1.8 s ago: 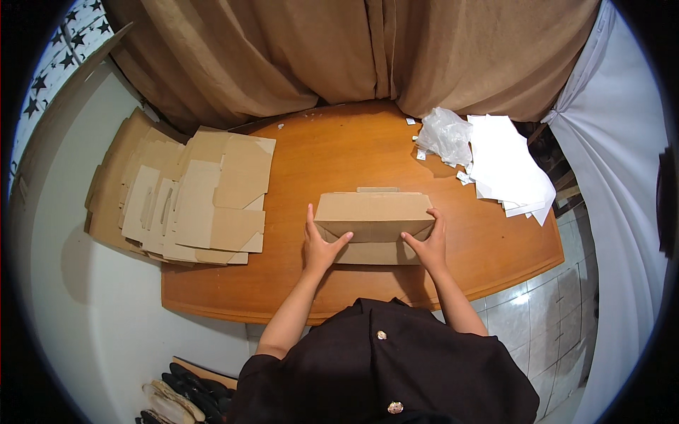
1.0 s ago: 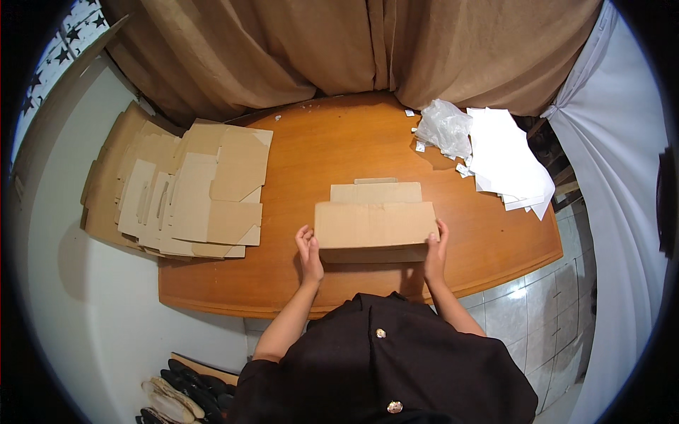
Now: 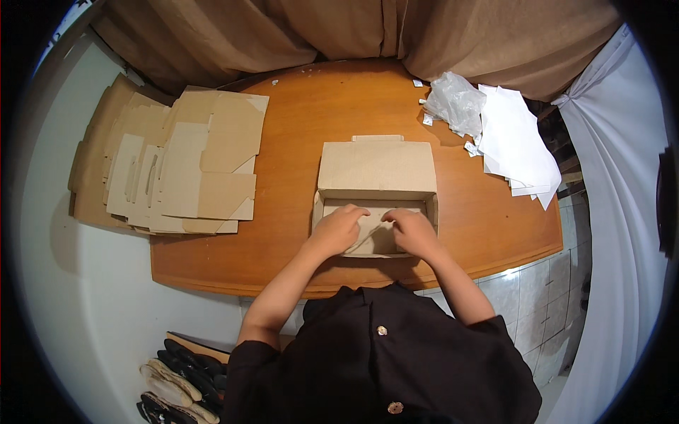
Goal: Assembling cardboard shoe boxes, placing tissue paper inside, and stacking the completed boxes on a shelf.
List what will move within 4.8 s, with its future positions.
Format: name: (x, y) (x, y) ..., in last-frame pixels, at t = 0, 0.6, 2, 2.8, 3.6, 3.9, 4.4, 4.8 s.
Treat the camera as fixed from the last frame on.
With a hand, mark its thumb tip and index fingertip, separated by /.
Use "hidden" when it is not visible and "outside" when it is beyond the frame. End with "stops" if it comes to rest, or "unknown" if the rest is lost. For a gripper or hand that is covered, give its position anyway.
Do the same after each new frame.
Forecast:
brown cardboard shoe box: (376, 206) (377, 207) (376, 202) (406, 195) (425, 195) stops
white tissue paper sheet: (518, 140) (518, 140) (518, 140) (518, 140) (518, 140) (517, 140) (521, 147) (531, 173)
left hand: (358, 221)/(367, 213) (369, 240)/(365, 230) (332, 255)/(322, 227) (363, 235)/(363, 224) (448, 237)/(447, 225) (452, 215)/(449, 201) (475, 217)/(471, 205) (476, 172)/(466, 197)
right hand: (397, 224)/(389, 218) (404, 234)/(391, 227) (338, 242)/(326, 223) (449, 253)/(455, 229) (500, 197)/(503, 180) (507, 182)/(505, 171) (507, 191)/(507, 190) (511, 231)/(509, 218)

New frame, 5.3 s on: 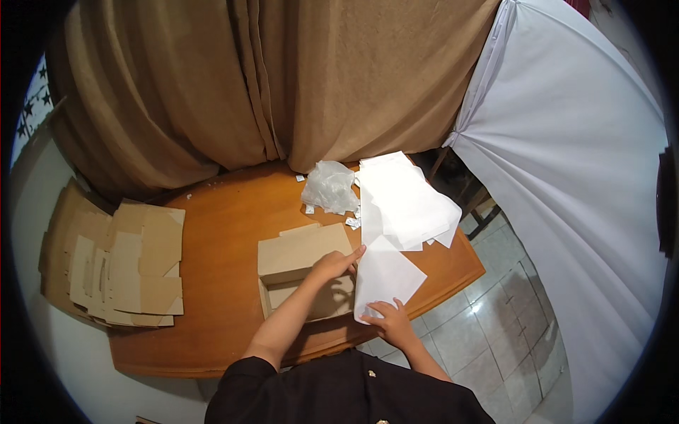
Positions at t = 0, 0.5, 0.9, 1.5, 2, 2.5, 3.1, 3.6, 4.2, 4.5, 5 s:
white tissue paper sheet: (386, 278) (371, 309) (337, 284) (308, 291) (319, 293) (315, 299) (317, 297) (318, 291) (319, 294) (308, 300) (308, 300)
small white silica gel packet: hidden hidden hidden hidden hidden hidden (358, 217) (388, 255) (349, 286) (314, 303) (314, 303)
left hand: (363, 251)/(353, 272) (369, 292)/(352, 289) (301, 294)/(294, 291) (306, 297)/(316, 280) (326, 313)/(342, 306) (318, 318)/(332, 308) (306, 334)/(305, 329) (303, 279)/(310, 258) (302, 312)/(305, 305) (272, 308)/(269, 289) (285, 312)/(269, 286)
right hand: (377, 326)/(363, 317) (353, 355)/(339, 346) (351, 350)/(342, 339) (349, 342)/(342, 334) (344, 336)/(343, 330) (375, 278)/(374, 271) (351, 234)/(352, 230) (389, 262)/(389, 255) (349, 297)/(349, 282) (349, 289)/(351, 268) (352, 268)/(368, 256)

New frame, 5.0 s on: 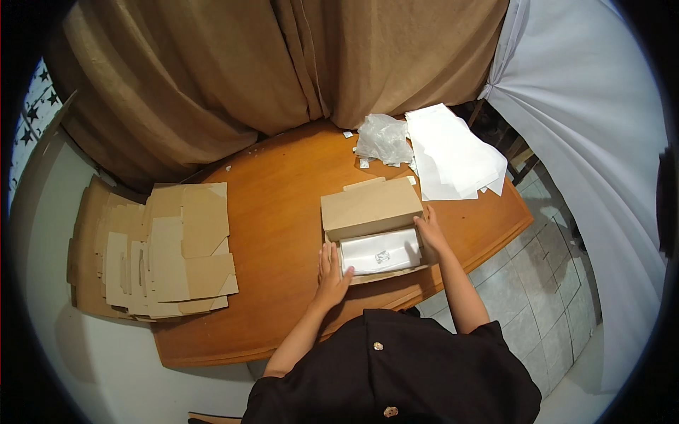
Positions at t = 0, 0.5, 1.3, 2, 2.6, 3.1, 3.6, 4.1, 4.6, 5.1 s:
brown cardboard shoe box: (375, 231) (383, 230) (388, 253) (388, 256) (384, 256) (352, 261) (319, 268) (294, 381) outside hidden
left hand: (353, 271)/(333, 246) (337, 259)/(333, 233) (350, 256)/(323, 223) (358, 282)/(340, 264) (342, 275)/(343, 266) (344, 278)/(321, 258) (320, 306)/(299, 288) (331, 411)/(292, 411) outside unknown
right hand: (415, 218)/(427, 206) (437, 206)/(440, 202) (425, 257)/(447, 237) (411, 288)/(418, 277) (443, 241)/(447, 231) (401, 273)/(400, 262) (369, 313)/(362, 267) (367, 382)/(330, 356) outside unknown

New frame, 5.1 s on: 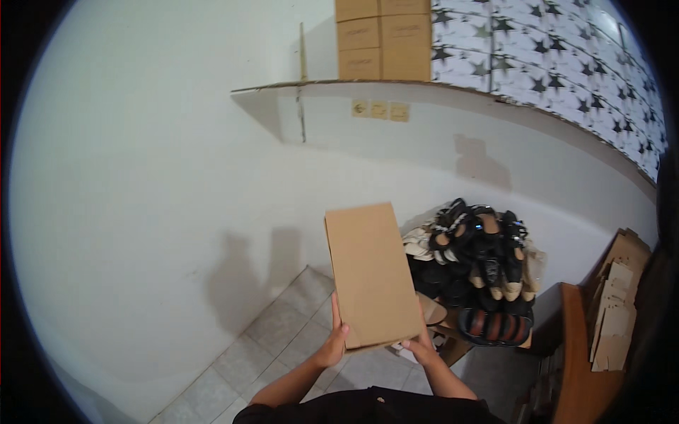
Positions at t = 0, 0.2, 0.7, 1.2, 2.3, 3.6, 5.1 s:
brown cardboard shoe box: (373, 276) (333, 237) (281, 143) (279, 68) (323, 66) (321, 67) hidden
left hand: (348, 324)/(334, 296) (304, 281)/(296, 257) (244, 172)/(247, 155) (252, 92)/(254, 75) (320, 66)/(320, 46) (341, 213)/(343, 203) (554, 388)/(563, 383)
right hand: (400, 343)/(413, 300) (361, 304)/(376, 260) (304, 196)/(318, 156) (293, 96)/(310, 67) (320, 68)/(336, 55) (431, 316)/(448, 308) outside

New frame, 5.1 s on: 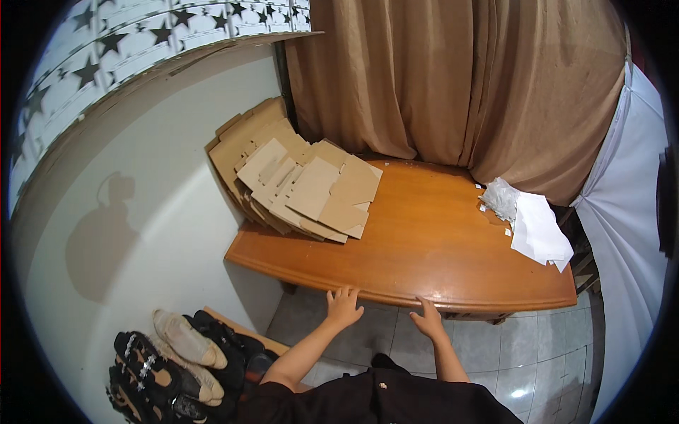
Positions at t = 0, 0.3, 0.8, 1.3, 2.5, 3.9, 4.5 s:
brown cardboard shoe box: (334, 191) (334, 191) (337, 189) (354, 172) (453, 228) (463, 272) (453, 273)
left hand: (361, 308)/(358, 292) (339, 246)/(340, 232) (336, 232)/(346, 221) (300, 177)/(305, 179) (381, 219)/(382, 217) (428, 242)/(431, 244) (424, 231)/(433, 237)
right hand: (411, 315)/(418, 299) (413, 280)/(415, 266) (398, 262)/(398, 251) (422, 228)/(426, 223) (518, 249)/(507, 244) (525, 257)/(518, 252) (498, 273)/(492, 275)

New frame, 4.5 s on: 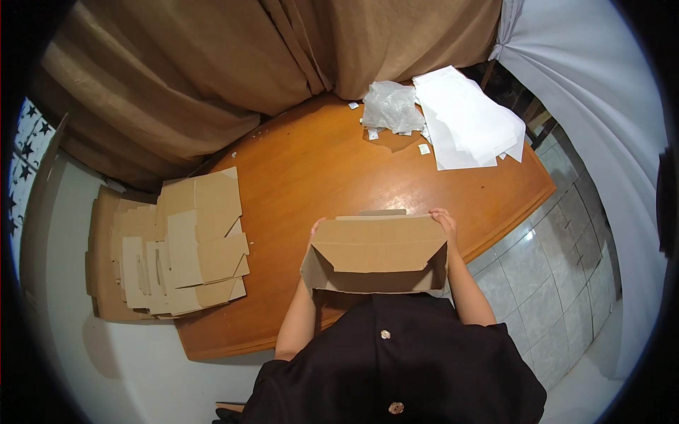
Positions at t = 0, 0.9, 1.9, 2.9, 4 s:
brown cardboard shoe box: (377, 252) (374, 236) (388, 235) (382, 235) (379, 239)
left hand: (310, 226)/(326, 222) (319, 265)/(303, 248) (345, 260)/(342, 243) (350, 253)/(340, 233) (341, 229)/(316, 213)
right hand: (435, 215)/(429, 219) (453, 214)/(456, 195) (455, 222)/(452, 199) (420, 237)/(439, 202) (427, 215)/(430, 207)

